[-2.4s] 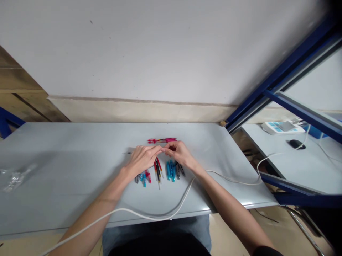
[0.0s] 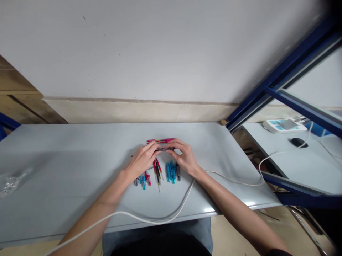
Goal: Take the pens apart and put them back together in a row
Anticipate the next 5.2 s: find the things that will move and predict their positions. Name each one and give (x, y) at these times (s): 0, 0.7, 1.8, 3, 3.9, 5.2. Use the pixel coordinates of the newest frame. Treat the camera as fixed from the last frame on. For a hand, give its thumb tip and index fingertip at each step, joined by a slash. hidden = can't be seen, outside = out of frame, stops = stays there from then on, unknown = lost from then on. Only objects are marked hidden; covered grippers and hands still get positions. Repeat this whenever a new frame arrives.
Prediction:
gray pen front barrel: (148, 152) (153, 149) (156, 152) stops
left hand: (161, 152)/(162, 150) (154, 149)/(165, 143) (161, 153)/(164, 151) (160, 153)/(161, 155) (160, 153)/(161, 155) (161, 153)/(164, 152)
right hand: (167, 149)/(163, 148) (167, 151)/(165, 148) (167, 150)/(168, 157) (168, 148)/(170, 156) (168, 148)/(176, 160) (169, 147)/(173, 156)

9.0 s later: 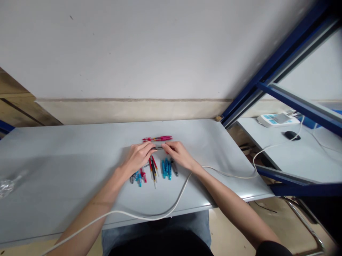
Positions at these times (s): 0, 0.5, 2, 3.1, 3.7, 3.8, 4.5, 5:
gray pen front barrel: (132, 178) (132, 178) hidden (148, 145) (146, 147) (147, 147) (145, 150) (144, 147)
red ink refill: (156, 165) (156, 165) (153, 162) (163, 140) (162, 140) (162, 140) (156, 144) (155, 144)
left hand: (156, 150)/(157, 149) (152, 146)/(153, 147) (131, 162)/(130, 159) (155, 145)/(157, 145) (153, 146)/(156, 147) (153, 145)/(156, 147) (155, 147)/(158, 147) (154, 146)/(155, 148)
right hand: (162, 144)/(169, 154) (167, 139)/(170, 149) (152, 158)/(154, 158) (170, 131)/(171, 135) (171, 131)/(169, 135) (171, 131)/(169, 135) (161, 141)/(159, 141) (160, 142)/(160, 145)

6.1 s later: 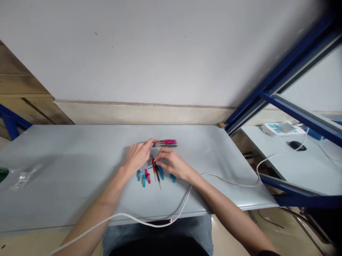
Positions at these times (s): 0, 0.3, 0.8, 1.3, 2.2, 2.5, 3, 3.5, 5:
gray pen front barrel: (139, 152) (138, 152) (143, 147) (146, 149) (147, 153) (148, 154) (149, 154) (149, 154) (151, 152)
gray pen rear barrel: (179, 171) (179, 171) (179, 171) (179, 171) (182, 159) (180, 146) (175, 147) (172, 148) (171, 150)
left hand: (151, 145)/(154, 143) (150, 145)/(153, 145) (152, 147)/(158, 147) (160, 151)/(162, 150) (161, 151)/(163, 151) (162, 152)/(164, 151) (161, 152)/(163, 153) (162, 152)/(163, 154) (161, 152)/(167, 149)
right hand: (157, 162)/(155, 163) (150, 166)/(150, 169) (168, 145)/(164, 145) (164, 149)/(162, 148) (178, 166)/(177, 154) (175, 146)/(174, 142) (171, 147)/(169, 146) (170, 149)/(168, 147) (169, 150)/(165, 149)

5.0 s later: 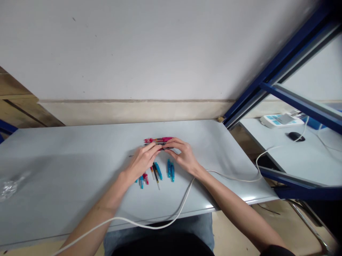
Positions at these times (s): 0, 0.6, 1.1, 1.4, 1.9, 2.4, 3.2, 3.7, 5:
gray pen front barrel: (148, 151) (152, 151) (153, 151) (154, 152) (154, 149) (155, 150) (153, 149) (155, 149) (155, 145)
left hand: (158, 151)/(164, 147) (160, 151)/(162, 147) (160, 154)/(164, 152) (159, 153)/(163, 151) (158, 150)/(160, 148) (159, 152)/(160, 151) (152, 149)/(157, 150) (159, 150)/(161, 149) (154, 147)/(157, 144)
right hand: (166, 149)/(162, 148) (166, 151)/(158, 150) (165, 152)/(161, 153) (168, 151)/(161, 149) (165, 150)/(164, 145) (167, 149)/(162, 150) (166, 149)/(163, 158) (165, 148)/(166, 155) (170, 142)/(169, 146)

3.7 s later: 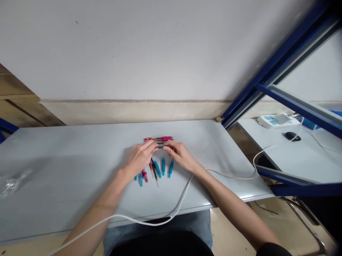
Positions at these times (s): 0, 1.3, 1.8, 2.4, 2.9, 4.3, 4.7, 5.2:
red ink refill: (151, 169) (151, 169) (151, 169) (146, 166) (154, 157) (164, 146) (163, 137) (156, 147)
blue pen front barrel: (136, 177) (136, 177) (136, 177) (130, 167) (126, 158) (143, 144) (145, 148) (145, 153)
left hand: (158, 149)/(160, 148) (153, 146)/(156, 143) (136, 153)/(137, 151) (136, 161)/(135, 161) (129, 148)/(134, 146) (144, 136)/(149, 140) (152, 142)/(148, 153) (155, 147)/(149, 158)
right hand: (164, 146)/(165, 154) (169, 141)/(167, 145) (160, 154)/(160, 152) (147, 155)/(149, 155) (153, 137)/(154, 143) (170, 134)/(169, 140) (176, 131)/(173, 134) (161, 142)/(160, 146)

